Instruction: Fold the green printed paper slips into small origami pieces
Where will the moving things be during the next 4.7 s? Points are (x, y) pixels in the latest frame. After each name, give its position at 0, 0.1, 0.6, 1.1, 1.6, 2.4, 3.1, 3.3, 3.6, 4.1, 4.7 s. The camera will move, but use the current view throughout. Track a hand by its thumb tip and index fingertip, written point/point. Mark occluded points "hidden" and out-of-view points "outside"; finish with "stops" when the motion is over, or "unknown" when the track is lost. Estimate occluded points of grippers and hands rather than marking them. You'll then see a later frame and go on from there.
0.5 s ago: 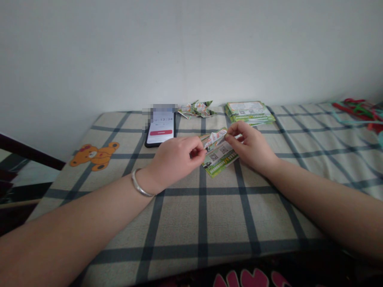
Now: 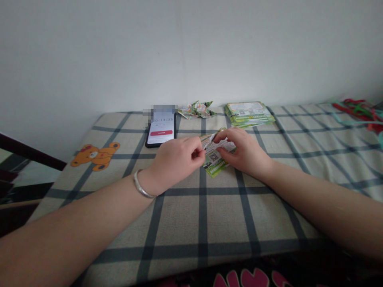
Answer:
partly folded green printed paper slip: (209, 142) (208, 143) (204, 142) (209, 145) (209, 146) (211, 150) stops
left hand: (199, 151)/(197, 156) (201, 152)/(197, 156) (205, 155)/(200, 153) (204, 154)/(210, 150) (200, 147)/(203, 141) (208, 153)/(206, 151) (207, 154)/(205, 152) (206, 152)/(205, 151) (205, 151)/(204, 148) (206, 151)/(205, 150) (208, 152)/(204, 155)
right hand: (222, 149)/(216, 145) (221, 151)/(212, 145) (214, 158)/(203, 148) (217, 152)/(209, 147) (218, 150)/(212, 147) (218, 151)/(218, 150) (216, 152)/(218, 151) (217, 149)/(222, 149) (220, 147)/(223, 148) (218, 148)/(216, 147) (216, 151)/(217, 152)

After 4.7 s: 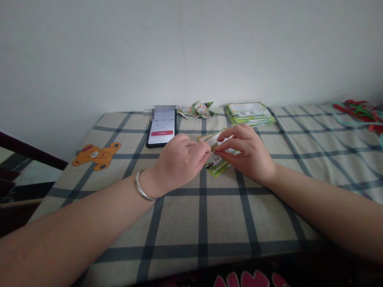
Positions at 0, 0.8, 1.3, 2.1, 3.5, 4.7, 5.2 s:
left hand: (208, 153)/(204, 155) (207, 152)/(204, 154) (208, 152)/(201, 157) (207, 151)/(201, 155) (205, 151)/(205, 145) (206, 154)/(206, 151) (207, 154)/(207, 154)

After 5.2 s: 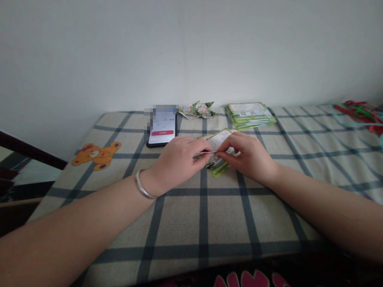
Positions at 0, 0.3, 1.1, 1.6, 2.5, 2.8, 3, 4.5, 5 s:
left hand: (209, 154)/(208, 154) (210, 155)/(205, 159) (209, 153)/(205, 159) (210, 154)/(208, 157) (207, 153)/(208, 158) (207, 152)/(208, 156) (207, 151)/(208, 155) (201, 151)/(213, 148) (206, 151)/(211, 150)
right hand: (219, 153)/(221, 155) (220, 151)/(220, 158) (218, 156)/(219, 158) (219, 157)/(219, 158) (219, 159)/(217, 158) (220, 157)/(218, 157) (221, 157)/(218, 155) (223, 142)/(221, 136) (220, 151)/(217, 150)

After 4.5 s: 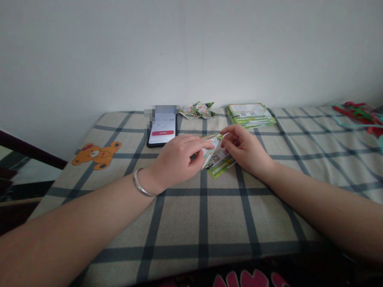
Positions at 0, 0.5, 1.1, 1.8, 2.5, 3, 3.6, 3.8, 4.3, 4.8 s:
partly folded green printed paper slip: (211, 148) (211, 155) (212, 154) (209, 147) (213, 140) (210, 150) (211, 151) stops
left hand: (201, 151)/(213, 148) (206, 151)/(211, 150) (201, 150)/(204, 152) (203, 149)/(206, 142) (201, 143)/(205, 138) (207, 152)/(210, 151) (208, 153)/(208, 157) (209, 155)/(206, 158) (211, 154)/(208, 159) (212, 155)/(209, 159)
right hand: (223, 142)/(221, 136) (220, 151)/(217, 150) (220, 149)/(219, 150) (219, 149)/(221, 149) (223, 143)/(225, 143) (217, 153)/(221, 153) (220, 150)/(218, 155) (218, 150)/(218, 156) (217, 156)/(217, 157) (220, 155)/(220, 157)

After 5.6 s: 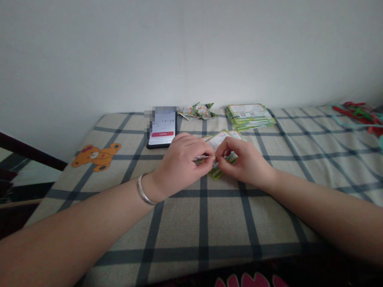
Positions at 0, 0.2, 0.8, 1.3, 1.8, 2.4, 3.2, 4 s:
partly folded green printed paper slip: (211, 157) (210, 156) (211, 155) (211, 157) (209, 156) (209, 146) (212, 147) (213, 144)
left hand: (211, 155)/(210, 161) (210, 155)/(209, 160) (209, 153)/(211, 156) (210, 156)/(210, 160) (206, 155)/(209, 159) (202, 145)/(209, 140) stops
right hand: (220, 160)/(220, 160) (221, 159)/(222, 159) (222, 158)/(220, 158) (219, 159)/(220, 160) (220, 159)/(219, 158) (224, 152)/(224, 151) (225, 138)/(231, 136) (217, 148)/(222, 151)

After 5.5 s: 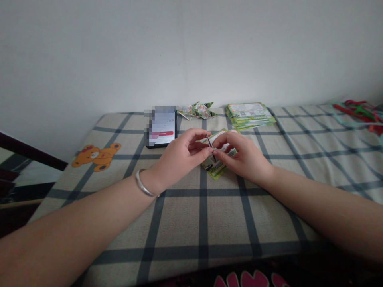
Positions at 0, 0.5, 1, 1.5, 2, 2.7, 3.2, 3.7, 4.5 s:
left hand: (212, 151)/(211, 135) (209, 150)/(211, 137) (205, 149)/(210, 136) (208, 154)/(213, 138) (207, 153)/(213, 143) (206, 153)/(214, 138) (206, 151)/(215, 148) (201, 150)/(210, 147) (198, 153)/(206, 151)
right hand: (215, 153)/(214, 150) (218, 151)/(216, 146) (217, 149)/(215, 145) (214, 151)/(213, 143) (214, 151)/(213, 143) (221, 149)/(218, 147) (220, 146)/(219, 144) (222, 154)/(218, 154) (218, 158)/(214, 160)

